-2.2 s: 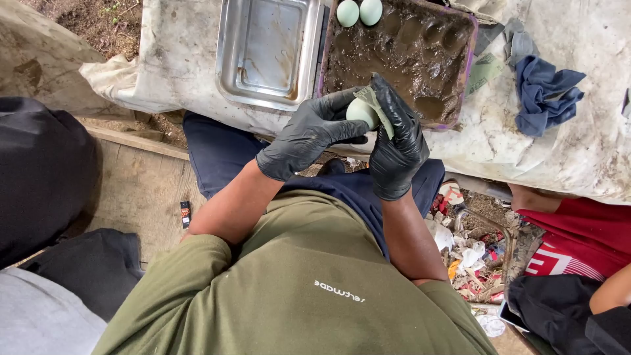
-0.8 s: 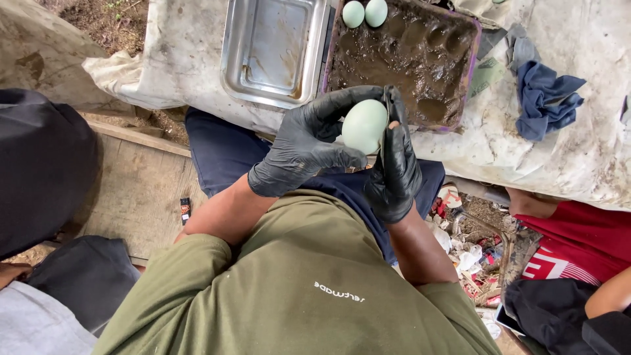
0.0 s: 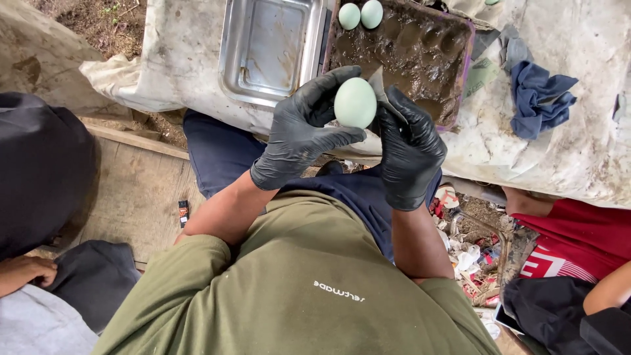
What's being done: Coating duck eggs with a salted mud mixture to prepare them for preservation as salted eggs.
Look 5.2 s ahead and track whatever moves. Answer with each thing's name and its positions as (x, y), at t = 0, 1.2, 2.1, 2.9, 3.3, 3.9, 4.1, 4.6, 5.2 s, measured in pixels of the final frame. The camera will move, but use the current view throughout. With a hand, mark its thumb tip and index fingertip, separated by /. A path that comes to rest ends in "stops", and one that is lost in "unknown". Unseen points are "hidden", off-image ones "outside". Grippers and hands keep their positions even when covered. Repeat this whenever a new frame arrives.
pale green duck egg: (355, 104) (365, 106) (360, 92) (377, 104) (356, 92) (411, 149) (385, 111) (385, 109) (360, 76)
grey-green sandpaper piece: (382, 94) (382, 106) (383, 104) (403, 91) (421, 134) (445, 149) (398, 139) (411, 95) (390, 102)
left hand: (365, 136)/(351, 72) (378, 135)/(360, 71) (374, 121)/(352, 57) (388, 131)/(374, 66) (367, 142)/(354, 40) (414, 183)/(412, 112) (394, 141)/(380, 77) (402, 136)/(387, 76) (371, 109)/(353, 38)
right hand: (380, 111)/(392, 97) (383, 137)/(382, 102) (383, 140)/(379, 107) (375, 121)/(404, 114) (412, 152)/(439, 153) (404, 182)/(424, 169) (414, 157)/(417, 141) (389, 139)/(391, 109) (395, 139)/(411, 131)

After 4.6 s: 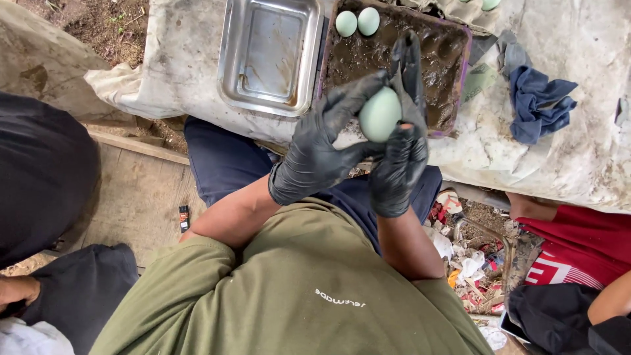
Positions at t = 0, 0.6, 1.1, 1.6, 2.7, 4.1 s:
pale green duck egg: (380, 114) (354, 82) (383, 106) (367, 95) (366, 97) (349, 70)
grey-green sandpaper piece: (406, 101) (388, 107) (406, 82) (376, 112) (382, 125) (364, 113)
left hand: (398, 141)/(381, 82) (366, 114)/(347, 46) (398, 132)/(386, 76) (374, 117)/(363, 60) (380, 126)/(364, 57) (360, 92)/(341, 38)
right hand: (385, 144)/(387, 115) (393, 144)/(408, 136) (392, 131)/(390, 99) (373, 134)/(375, 95) (372, 148)/(384, 116) (364, 126)/(365, 96)

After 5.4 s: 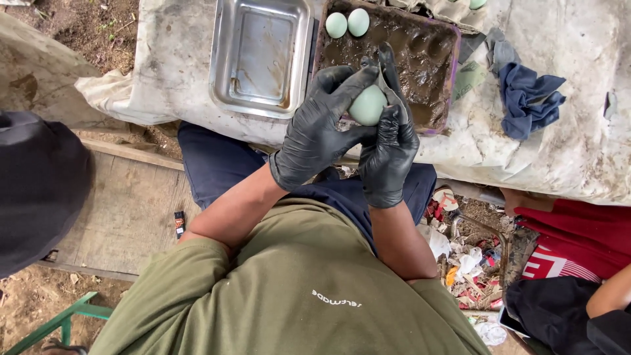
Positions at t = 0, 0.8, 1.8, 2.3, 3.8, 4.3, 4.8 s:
pale green duck egg: (367, 105) (363, 106) (369, 103) (366, 135) (363, 98) (360, 117) (359, 112)
grey-green sandpaper piece: (389, 91) (378, 78) (388, 79) (416, 123) (388, 90) (372, 99) (372, 92)
left hand: (380, 127)/(370, 71) (372, 125)/(363, 83) (371, 120)/(364, 78) (369, 183)/(374, 94) (387, 121)/(365, 70) (373, 130)/(370, 86) (375, 132)/(370, 84)
right hand: (390, 111)/(388, 89) (378, 121)/(388, 101) (386, 114)/(393, 93) (400, 147)/(424, 141) (387, 107)/(392, 92) (379, 112)/(378, 88) (380, 105)/(384, 77)

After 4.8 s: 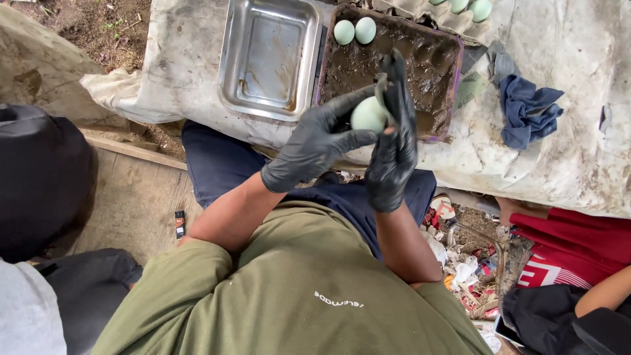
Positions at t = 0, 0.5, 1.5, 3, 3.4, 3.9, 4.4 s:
pale green duck egg: (369, 117) (361, 97) (383, 144) (361, 115) (342, 90) (359, 105) (353, 87)
grey-green sandpaper piece: (384, 99) (374, 132) (424, 127) hidden hidden (372, 88) (365, 119)
left hand: (385, 138)/(380, 91) (364, 110)/(361, 72) (406, 133)/(396, 115) (377, 110)/(366, 90) (334, 67)/(348, 67) (370, 94)/(370, 73) (352, 101)/(352, 61)
right hand: (391, 111)/(395, 84) (377, 141)/(384, 121) (441, 183)/(437, 177) (366, 144)/(379, 122) (341, 137)/(336, 109) (381, 99)/(384, 78) (375, 144)/(377, 111)

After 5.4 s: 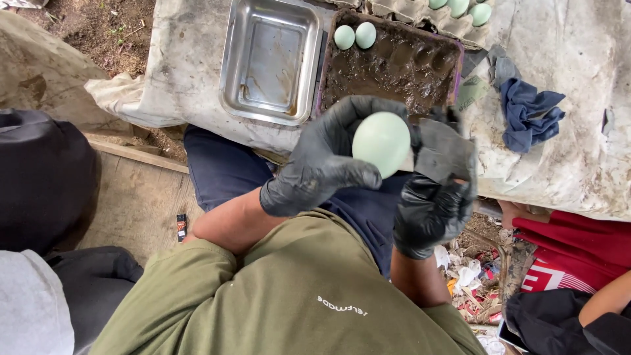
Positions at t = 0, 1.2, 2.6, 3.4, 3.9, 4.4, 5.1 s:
pale green duck egg: (381, 144) (348, 98) hidden hidden (390, 40) stops
grey-green sandpaper piece: (444, 153) hidden (398, 201) (397, 203) (401, 204) (397, 204) (414, 196)
pale green duck egg: (438, 2) (438, 2) (438, 2) (438, 2) (438, 2) (431, 26) (404, 124)
left hand: (375, 185)/(390, 110) (334, 71)/(363, 88) unknown
right hand: (435, 177)/(459, 182) (332, 158)/(326, 122) (396, 191)/(396, 183) (394, 194)/(395, 185) (398, 196)/(399, 187) (403, 203)/(399, 188) (419, 198)/(419, 191)

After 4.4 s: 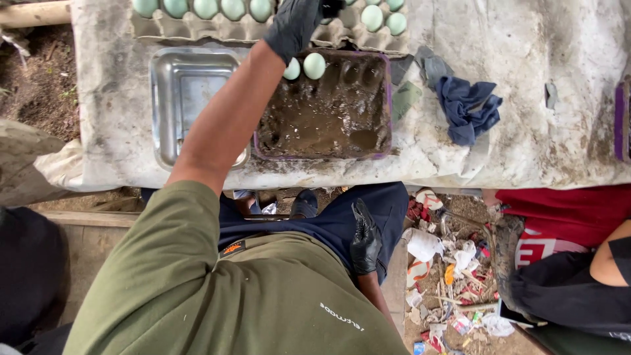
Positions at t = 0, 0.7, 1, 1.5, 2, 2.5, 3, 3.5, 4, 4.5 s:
grey-green sandpaper piece: (356, 223) (363, 217) (311, 193) (270, 133) (322, 140) (237, 173) (294, 147) (275, 168) (281, 151) (286, 135)
pale green duck egg: (343, 78) (317, 171) (330, 174) (294, 142) (259, 132) (265, 122) (274, 131) (289, 126) (300, 158) (302, 160)
left hand: outside (294, 151)/(328, 155) (313, 164)/(321, 147) (250, 135)/(274, 119) (202, 129)/(253, 128) (213, 128)/(225, 99) (229, 128)/(249, 111) (249, 124)/(263, 120) (272, 160)/(284, 160) (256, 146)/(268, 139)
right hand: (361, 221)/(356, 206) (367, 220)/(368, 212) (307, 177)/(307, 155) (300, 156)/(291, 133) (334, 163)/(328, 162) (247, 195)/(242, 164) (307, 160)/(302, 135) (272, 179)/(283, 154) (306, 169)/(299, 153) (289, 164)/(287, 137)

